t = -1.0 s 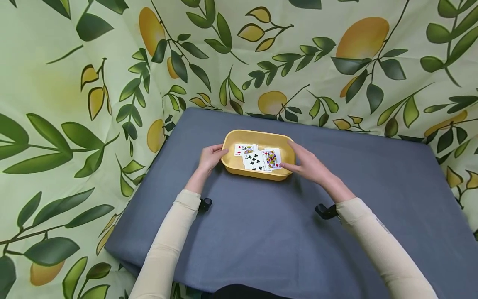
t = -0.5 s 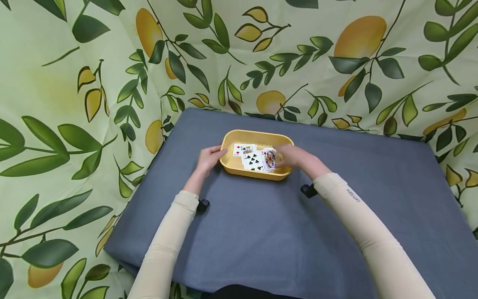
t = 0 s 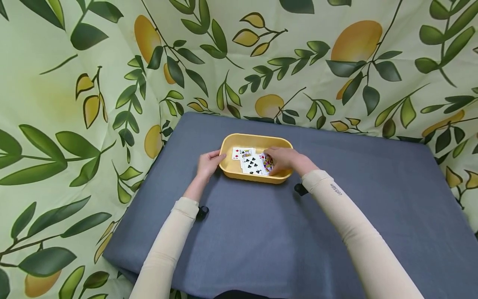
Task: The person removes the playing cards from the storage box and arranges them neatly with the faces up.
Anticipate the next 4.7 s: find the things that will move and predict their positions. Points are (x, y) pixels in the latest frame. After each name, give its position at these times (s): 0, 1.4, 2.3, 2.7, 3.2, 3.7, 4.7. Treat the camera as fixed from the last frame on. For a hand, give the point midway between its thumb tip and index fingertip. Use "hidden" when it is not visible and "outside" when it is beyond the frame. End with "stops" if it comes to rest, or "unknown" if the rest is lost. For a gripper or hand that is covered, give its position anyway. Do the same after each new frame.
queen of diamonds card: (267, 162) (304, 148) (310, 169) stops
right hand: (268, 163) (305, 150) (310, 170) (310, 170) (308, 170) (311, 167) (290, 147)

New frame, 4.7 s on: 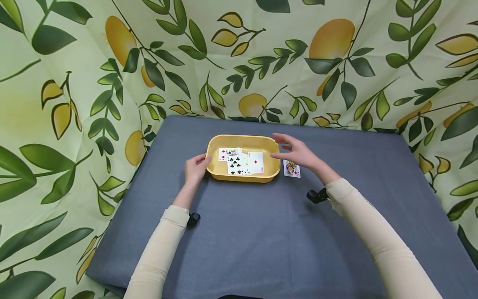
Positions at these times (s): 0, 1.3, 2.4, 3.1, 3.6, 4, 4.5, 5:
eight of clubs card: (237, 165) (234, 166) (235, 162) (262, 152) (299, 155) (313, 164) stops
right hand: (274, 145) (237, 164) (239, 163) (267, 153) (304, 156) (318, 166) stops

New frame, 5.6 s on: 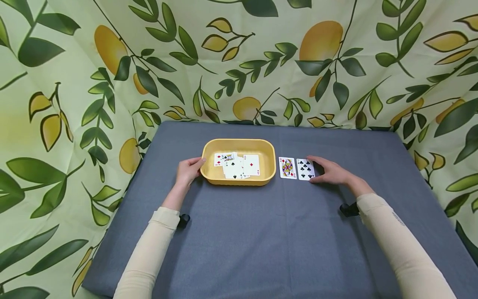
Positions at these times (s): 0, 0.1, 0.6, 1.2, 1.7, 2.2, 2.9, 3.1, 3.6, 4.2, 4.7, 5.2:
two of spades card: (233, 169) (233, 169) (233, 169) (233, 169) (233, 169) (233, 170) (232, 170) (232, 170) (242, 161) (288, 155) (324, 168) (326, 171)
right hand: (311, 169) (312, 168) (308, 158) (274, 150) (245, 157) (239, 168) (236, 168) (237, 168) (247, 161) (294, 157) (330, 169) (332, 172)

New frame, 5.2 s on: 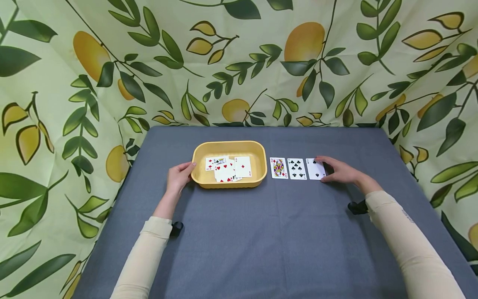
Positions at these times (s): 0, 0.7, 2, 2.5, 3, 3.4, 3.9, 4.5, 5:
four of hearts card: (225, 174) (225, 174) (225, 174) (225, 174) (225, 174) (223, 172) (223, 171) (243, 158) (281, 156)
right hand: (321, 170) (323, 166) (259, 150) (238, 158) (227, 169) (228, 170) (228, 169) (250, 158) (289, 156)

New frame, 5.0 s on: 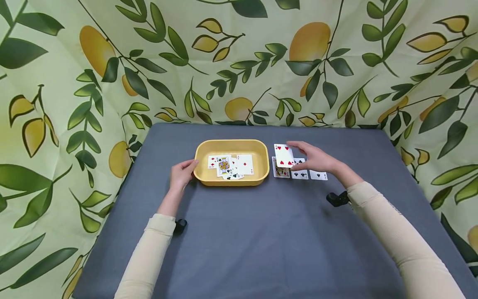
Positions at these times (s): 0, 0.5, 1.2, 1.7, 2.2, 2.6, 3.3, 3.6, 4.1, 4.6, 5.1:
four of hearts card: (284, 155) (330, 161) (338, 169) stops
right hand: (292, 156) (338, 162) (346, 171) (344, 172) (342, 164) (334, 152) (293, 145) (271, 146) (239, 157) (229, 166) (228, 166)

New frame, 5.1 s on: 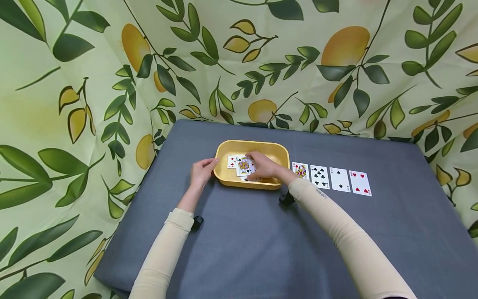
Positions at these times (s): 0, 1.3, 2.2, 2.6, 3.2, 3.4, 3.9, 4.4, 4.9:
king of spades card: (244, 166) (263, 158) (344, 169) (379, 181) (393, 188) (392, 187) (389, 185) (392, 182) (392, 182)
right hand: (248, 167) (269, 159) (350, 172) (384, 184) (397, 191) (396, 190) (393, 189) (384, 175) (348, 160)

